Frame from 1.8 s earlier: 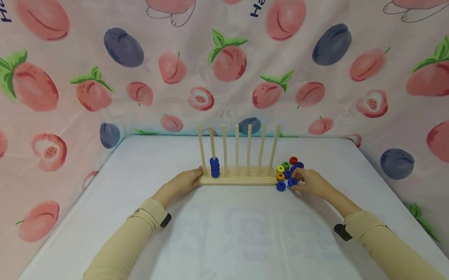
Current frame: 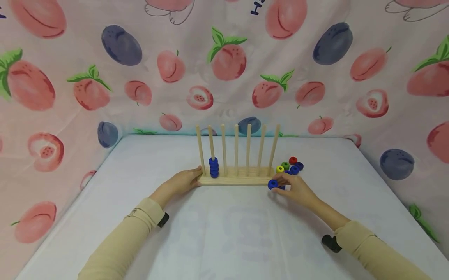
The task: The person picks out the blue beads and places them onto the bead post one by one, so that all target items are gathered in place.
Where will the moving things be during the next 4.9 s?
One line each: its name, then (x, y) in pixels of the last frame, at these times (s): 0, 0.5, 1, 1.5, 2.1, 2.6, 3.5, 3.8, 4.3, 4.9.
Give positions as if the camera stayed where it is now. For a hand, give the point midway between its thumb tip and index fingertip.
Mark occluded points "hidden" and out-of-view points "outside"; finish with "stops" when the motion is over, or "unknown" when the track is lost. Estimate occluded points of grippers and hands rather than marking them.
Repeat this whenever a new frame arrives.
blue bead: (273, 184) (269, 184) (267, 184) (264, 180) (262, 168) (255, 165) (247, 165) (246, 165) (243, 160) (237, 152)
right hand: (274, 185) (269, 185) (267, 185) (264, 180) (263, 169) (257, 166) (248, 165) (247, 166) (244, 161) (239, 153)

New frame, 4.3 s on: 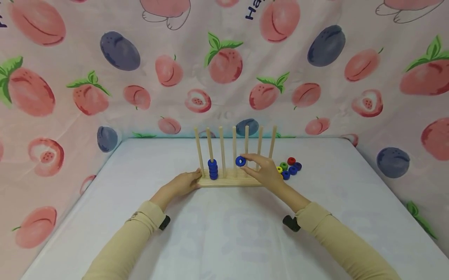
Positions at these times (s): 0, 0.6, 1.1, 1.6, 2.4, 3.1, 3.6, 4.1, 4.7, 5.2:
blue bead: (241, 161) (235, 153) (230, 149) (219, 143) (211, 131) (209, 123) (208, 125) (207, 126) (211, 157) (211, 157)
right hand: (242, 162) (237, 154) (231, 150) (221, 144) (213, 131) (211, 124) (208, 125) stops

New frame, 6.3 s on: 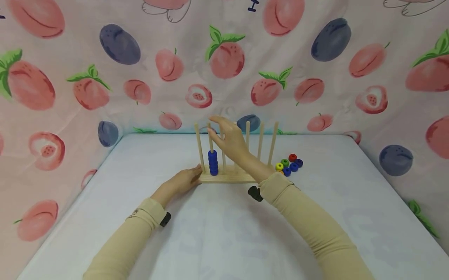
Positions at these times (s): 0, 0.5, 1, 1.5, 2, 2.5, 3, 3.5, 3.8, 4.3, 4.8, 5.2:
right hand: (210, 124) (216, 129) (220, 145) (232, 156) (249, 162) (260, 166) (270, 174) (280, 178) (283, 180) (283, 182) (283, 185) (279, 185)

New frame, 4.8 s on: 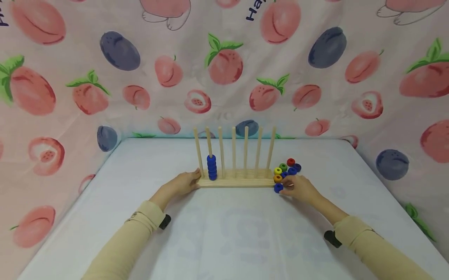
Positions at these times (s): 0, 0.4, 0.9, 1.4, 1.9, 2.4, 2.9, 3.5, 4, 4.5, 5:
blue bead: (279, 188) (279, 187) (279, 187) (279, 187) (279, 187) (280, 188) (278, 188) (271, 187) (265, 182) (256, 179) (249, 177)
right hand: (281, 189) (278, 189) (279, 189) (280, 189) (280, 188) (280, 189) (277, 189) (271, 189) (265, 183) (257, 180) (249, 178)

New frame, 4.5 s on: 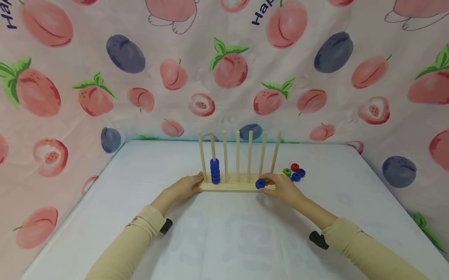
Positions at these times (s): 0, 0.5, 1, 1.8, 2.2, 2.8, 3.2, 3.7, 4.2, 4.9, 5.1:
blue bead: (260, 184) (253, 181) (246, 178) (239, 173) (234, 169) (226, 163) (227, 159) (220, 152) (217, 148) (216, 138) (214, 136)
right hand: (260, 184) (253, 182) (246, 177) (239, 174) (233, 171) (226, 163) (226, 159) (221, 152) (217, 148) (217, 139) (215, 137)

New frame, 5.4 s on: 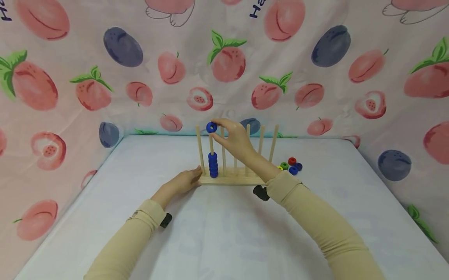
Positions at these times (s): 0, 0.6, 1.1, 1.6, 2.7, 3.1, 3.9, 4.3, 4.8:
blue bead: (211, 127) (211, 122) (210, 124) (208, 124) (208, 123) (212, 151) stops
right hand: (212, 128) (211, 123) (209, 124) (208, 125) (208, 124) (209, 124) (214, 122) (219, 130) (230, 140)

